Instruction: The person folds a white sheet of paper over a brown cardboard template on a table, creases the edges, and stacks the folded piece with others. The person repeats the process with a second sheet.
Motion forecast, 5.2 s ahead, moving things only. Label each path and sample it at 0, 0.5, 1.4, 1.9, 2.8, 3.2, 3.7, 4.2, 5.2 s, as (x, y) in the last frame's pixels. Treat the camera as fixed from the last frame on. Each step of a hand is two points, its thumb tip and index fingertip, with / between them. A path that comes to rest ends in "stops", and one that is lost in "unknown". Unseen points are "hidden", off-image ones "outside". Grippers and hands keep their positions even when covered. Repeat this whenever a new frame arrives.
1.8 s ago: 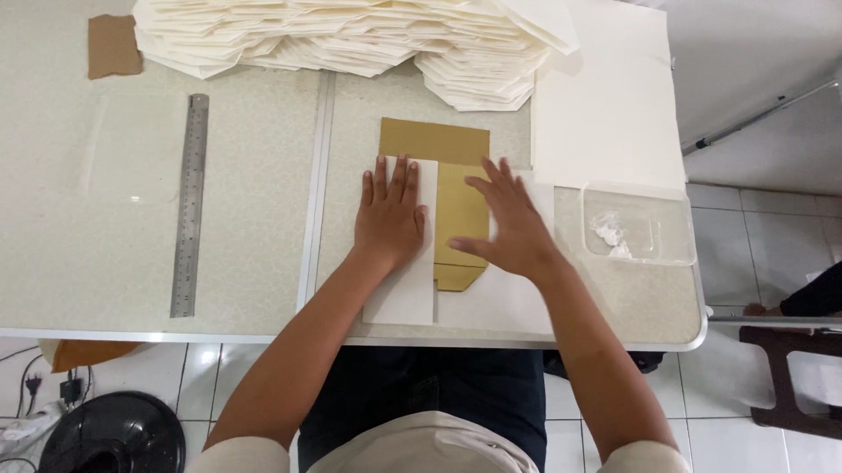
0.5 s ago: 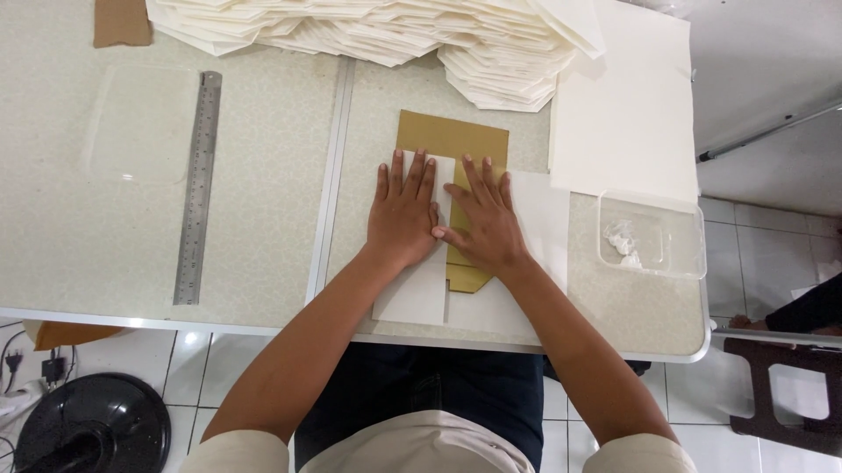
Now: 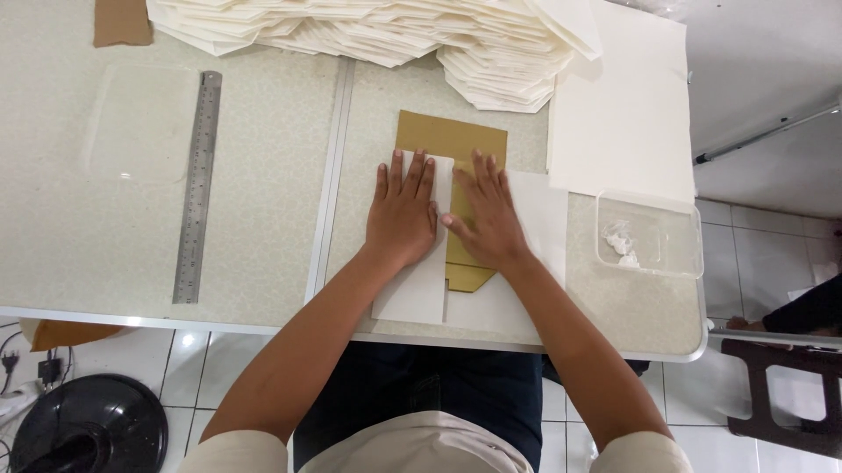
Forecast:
right hand: (439, 216)/(452, 173) (442, 219)/(459, 173) (437, 207)/(443, 164) (433, 228)/(443, 191) (433, 266)/(441, 214) (432, 253)/(440, 203) (497, 235)/(517, 205) (597, 265)/(615, 240) (590, 272)/(610, 243)

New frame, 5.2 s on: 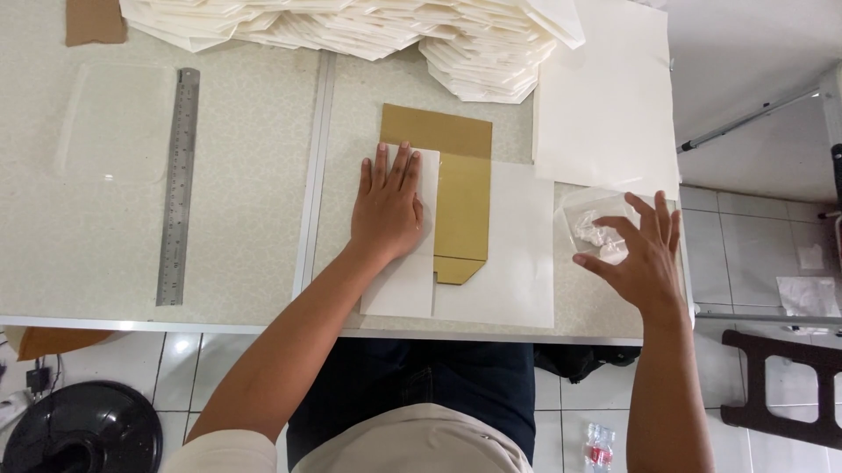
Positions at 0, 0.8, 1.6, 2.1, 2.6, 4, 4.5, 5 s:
right hand: (575, 260)/(595, 231) (583, 262)/(597, 231) (580, 258)/(596, 234) (589, 249)/(599, 221) (621, 225)/(593, 226) (458, 220)/(442, 206) (452, 229)/(434, 223) (454, 222)/(432, 215)

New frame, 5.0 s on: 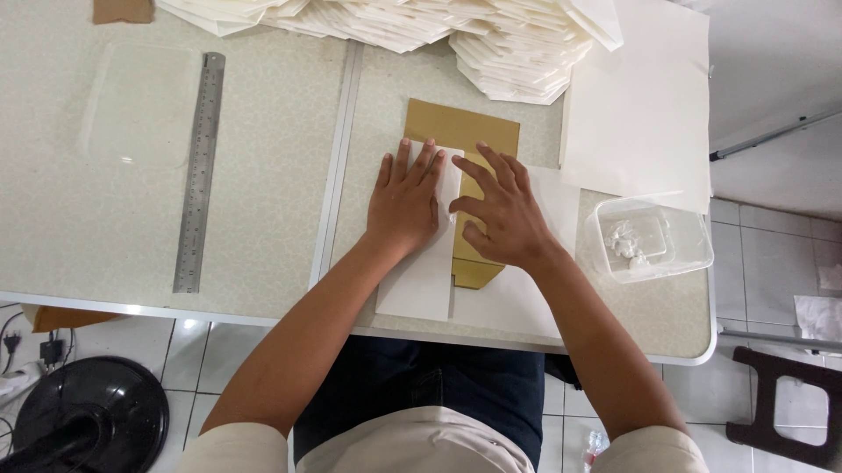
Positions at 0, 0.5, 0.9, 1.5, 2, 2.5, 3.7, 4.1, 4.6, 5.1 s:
right hand: (474, 222)/(453, 213) (461, 275)/(444, 269) (476, 230)/(455, 216) (468, 288)/(447, 280) (480, 238)/(452, 221) (462, 302)/(445, 296) (615, 263)/(645, 245) (608, 276)/(654, 260) (613, 278)/(723, 255) (624, 270)/(741, 249)

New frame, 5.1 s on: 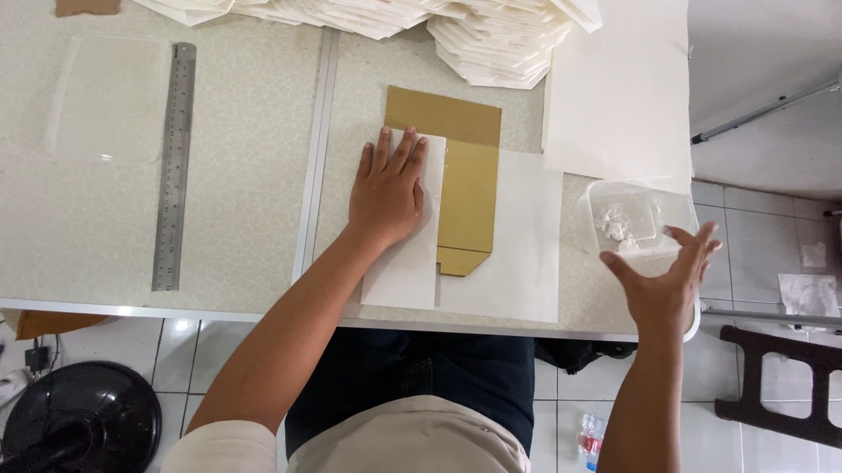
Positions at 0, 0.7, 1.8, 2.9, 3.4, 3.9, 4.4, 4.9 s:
right hand: (606, 253)/(718, 228) (518, 243)/(449, 218) (448, 256)/(434, 234) (453, 257)/(440, 235) (445, 316)/(432, 300) (453, 280)/(434, 259) (455, 325)/(430, 304) (453, 318)/(430, 296)

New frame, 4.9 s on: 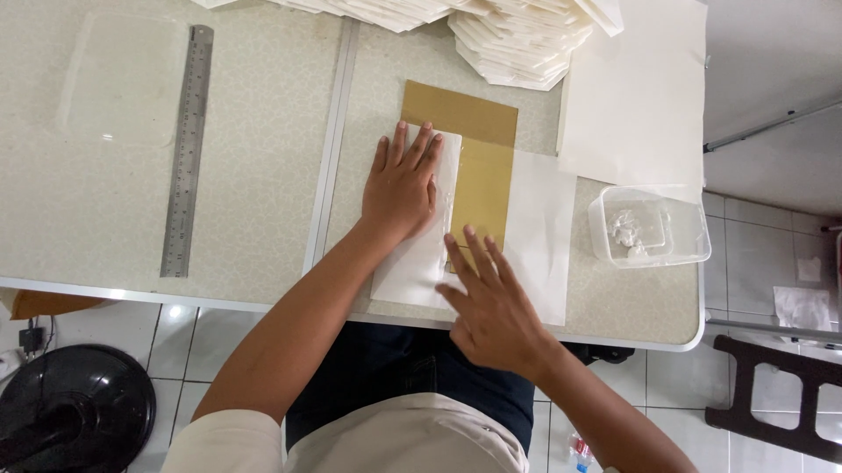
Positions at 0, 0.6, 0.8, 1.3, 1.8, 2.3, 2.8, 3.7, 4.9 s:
white sheet of paper: (467, 223) (467, 223) (467, 222) (466, 223) (466, 223) (467, 222) (467, 220) (454, 217) (447, 219)
right hand: (461, 315)/(438, 292) (459, 330)/(436, 304) (474, 299)/(446, 267) (460, 244)/(447, 211) (467, 234)/(452, 205) (500, 263)/(487, 222) (540, 240)/(588, 183) (493, 219)/(522, 151) (451, 225)/(446, 180)

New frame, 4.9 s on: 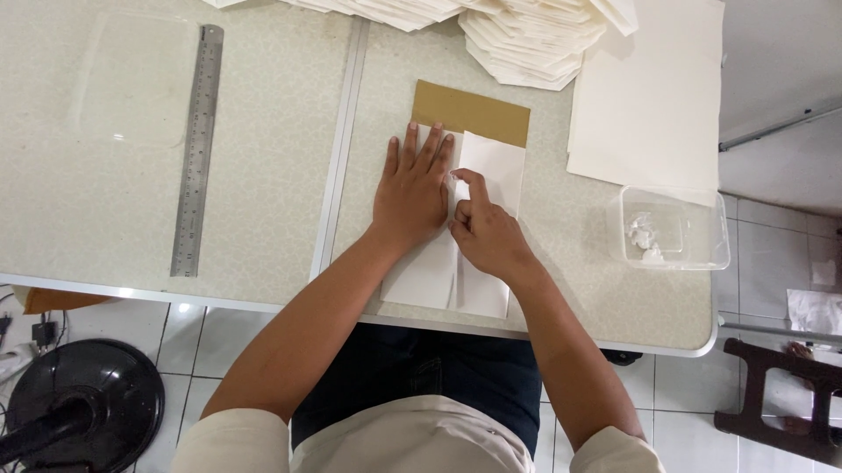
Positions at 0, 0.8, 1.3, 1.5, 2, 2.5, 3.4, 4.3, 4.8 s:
left hand: (442, 179)/(451, 141) (464, 190)/(452, 140) (452, 194)/(446, 143) (452, 197)/(446, 144) (463, 247)/(445, 145) (456, 201)/(459, 154) (465, 239)/(460, 155) (465, 200)/(458, 153) (446, 179)/(458, 151)
right hand: (459, 227)/(455, 182) (465, 240)/(490, 182) (445, 213)/(510, 139) (448, 206)/(507, 136) (449, 164)/(518, 98) (469, 136)/(531, 90) (422, 285)/(480, 194) (431, 253)/(493, 172) (447, 182)/(509, 115)

